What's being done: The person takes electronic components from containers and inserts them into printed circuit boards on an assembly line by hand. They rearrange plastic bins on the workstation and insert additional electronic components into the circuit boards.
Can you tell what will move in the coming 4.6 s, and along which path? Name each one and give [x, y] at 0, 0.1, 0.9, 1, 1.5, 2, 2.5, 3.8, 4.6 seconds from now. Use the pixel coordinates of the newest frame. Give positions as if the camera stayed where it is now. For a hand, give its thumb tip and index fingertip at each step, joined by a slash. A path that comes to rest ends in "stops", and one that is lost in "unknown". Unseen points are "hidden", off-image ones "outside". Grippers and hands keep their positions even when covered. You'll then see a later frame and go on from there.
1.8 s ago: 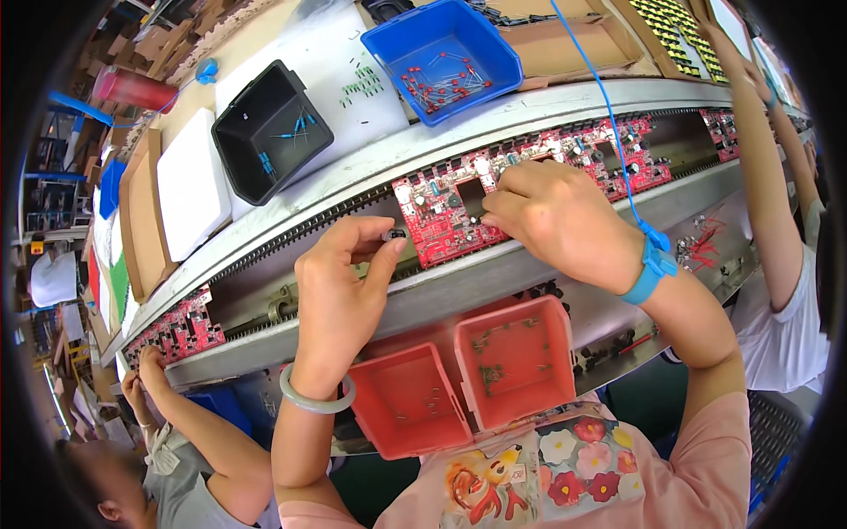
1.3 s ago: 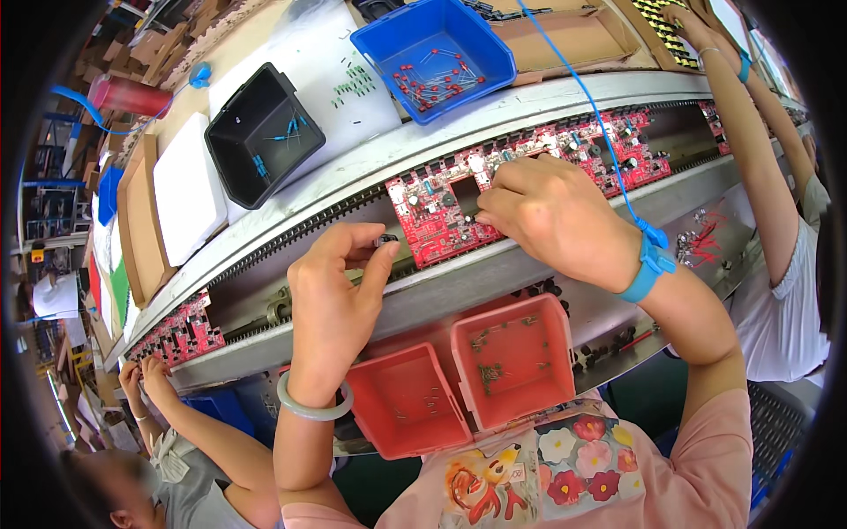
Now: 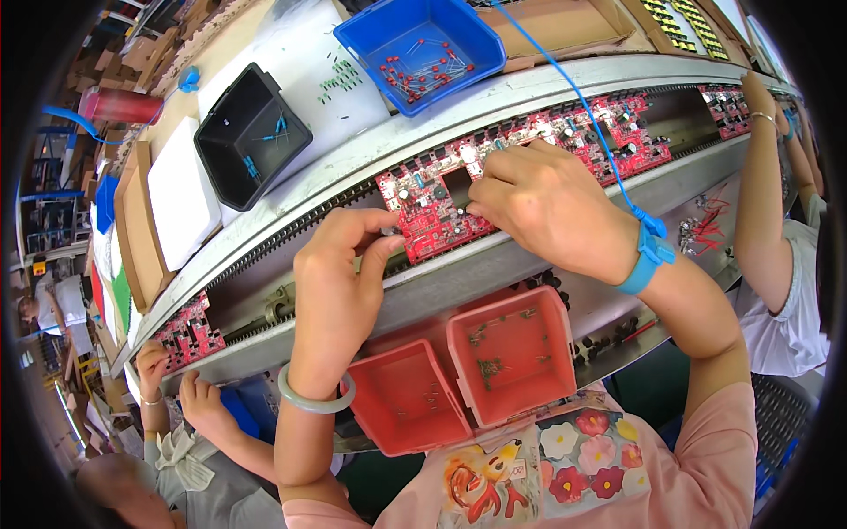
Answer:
left hand: [390, 237]/[387, 220] [391, 243]/[390, 226] [384, 229]/[385, 205] [393, 229]/[391, 206] [388, 221]/[379, 194] [401, 220]/[391, 192] [400, 216]/[391, 181] unknown
right hand: [485, 209]/[493, 201] [485, 208]/[493, 200] outside outside outside [566, 501]/[538, 520] [559, 485]/[549, 483] [472, 291]/[465, 252] [471, 297]/[455, 250]

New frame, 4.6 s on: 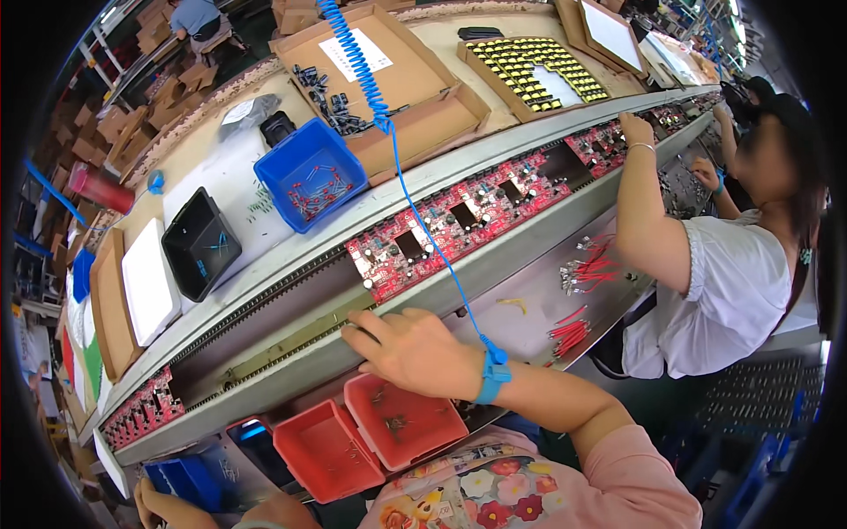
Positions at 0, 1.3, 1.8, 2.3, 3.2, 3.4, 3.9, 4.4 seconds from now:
red plastic bin with wire clips: [326, 451] [326, 451] [326, 451] [326, 451] [246, 435] [252, 435] [279, 436] [296, 435]
red plastic bin with small dark parts: [404, 417] [404, 417] [404, 417] [404, 417] [457, 376] [396, 412] stops
right hand: [375, 367]/[353, 330] [385, 358]/[379, 310] [407, 338]/[395, 296] [433, 357]/[431, 329] [524, 321]/[511, 270] [438, 371]/[420, 329] [440, 371]/[415, 356] [443, 385]/[416, 355]

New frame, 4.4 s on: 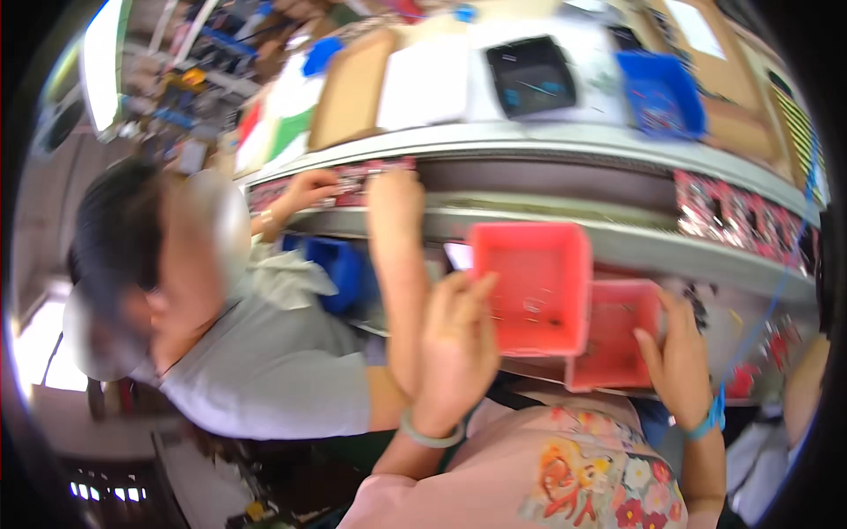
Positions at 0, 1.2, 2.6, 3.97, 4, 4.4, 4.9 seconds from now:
red plastic bin with wire clips: [529, 288] [555, 316] [570, 305] stops
red plastic bin with small dark parts: [617, 335] [655, 326] stops
left hand: [478, 306]/[487, 277] [505, 337]/[506, 310] [614, 377]/[617, 336] [547, 349]/[557, 345] [547, 348]/[557, 345] [545, 343]/[550, 344] [494, 355]/[496, 358]
right hand: [655, 337]/[662, 295] [686, 335]/[701, 294] [695, 369]/[710, 361] [704, 357]/[703, 376] [705, 355]/[704, 375] [719, 348]/[718, 367] [728, 357]/[724, 372]

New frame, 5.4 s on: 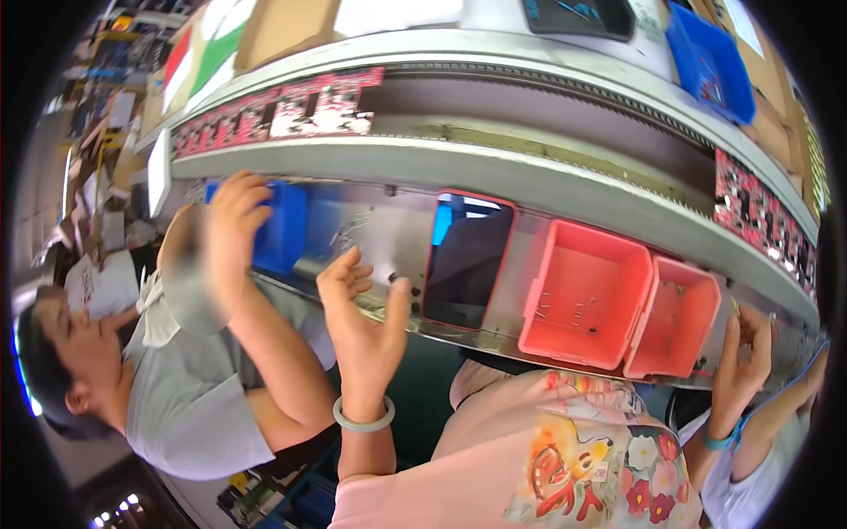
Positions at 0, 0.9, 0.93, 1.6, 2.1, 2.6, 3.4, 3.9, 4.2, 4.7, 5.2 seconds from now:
red circuit board: [324, 106] [324, 106] [324, 106] [324, 106] [324, 106] [324, 106] [516, 111] [550, 118] [552, 114] [552, 119] [555, 123]
left hand: [402, 287]/[359, 254] [388, 192]/[333, 171] [386, 186]/[336, 170] [333, 154]/[306, 147] [370, 118]/[334, 105] [402, 145]/[369, 116] [597, 208]/[561, 125] [629, 226]/[602, 145] [621, 218]/[600, 138] [613, 211]/[603, 144] [563, 321]/[565, 300]
right hand: [735, 324]/[738, 315] [577, 341]/[590, 334] [569, 343]/[582, 335] [598, 352]/[611, 336] [608, 346]/[636, 327] [634, 365]/[644, 347] [598, 338]/[596, 319] [569, 309]/[559, 289] [582, 305]/[578, 291] [578, 309]/[580, 301] [605, 314]/[599, 308]

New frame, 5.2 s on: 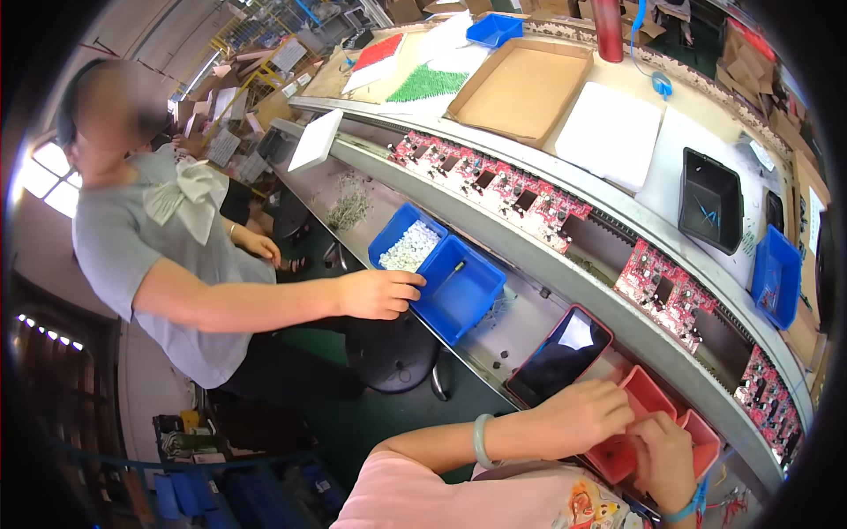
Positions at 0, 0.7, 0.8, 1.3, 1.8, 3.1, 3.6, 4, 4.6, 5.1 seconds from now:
left hand: [611, 434]/[620, 419] [604, 450]/[606, 447] [607, 450]/[611, 447] [596, 443]/[597, 439] [615, 462]/[629, 456] [620, 293]/[631, 284] [635, 296]/[651, 279] [637, 297]/[649, 282] [635, 309]/[645, 307] [612, 450]/[615, 440]
right hand: [637, 441]/[636, 435] [679, 432]/[686, 426] [689, 418]/[696, 411] [680, 337]/[688, 310] [672, 329]/[678, 311] [614, 456]/[618, 451] [605, 454]/[609, 448] [604, 454]/[608, 447] [629, 453]/[629, 442] [671, 341]/[676, 330]

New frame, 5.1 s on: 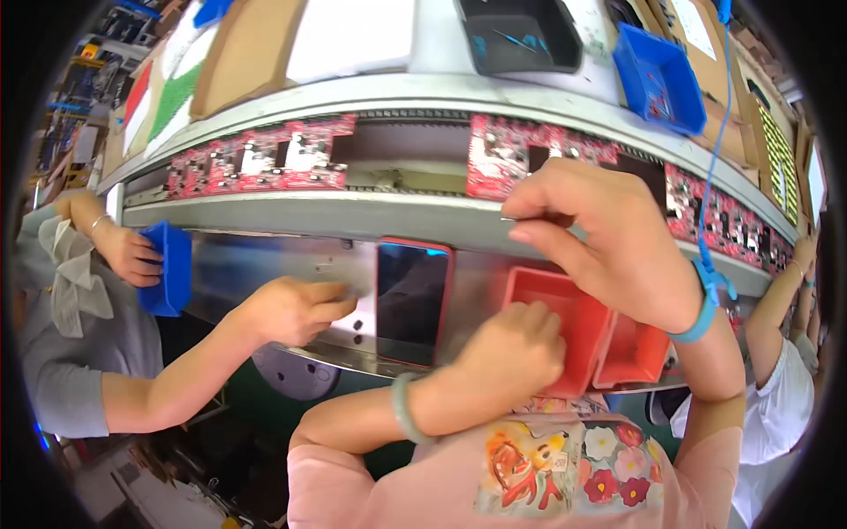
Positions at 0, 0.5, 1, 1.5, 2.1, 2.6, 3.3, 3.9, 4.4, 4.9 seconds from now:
left hand: [541, 365]/[538, 353] [560, 365]/[559, 357] [588, 362]/[588, 353] [579, 379]/[586, 360] [403, 366]/[414, 345] [242, 205]/[239, 186] [259, 182]/[261, 166] [262, 186]/[271, 178] [270, 181]/[272, 179] [273, 178]/[273, 175]
right hand: [528, 230]/[526, 215] [341, 171]/[346, 162] [330, 166]/[338, 164] [326, 167]/[336, 165] [327, 165]/[339, 162] [326, 167]/[335, 164] [337, 168]/[345, 165] [341, 168]/[345, 168] [348, 210]/[336, 188] [561, 371]/[543, 366]

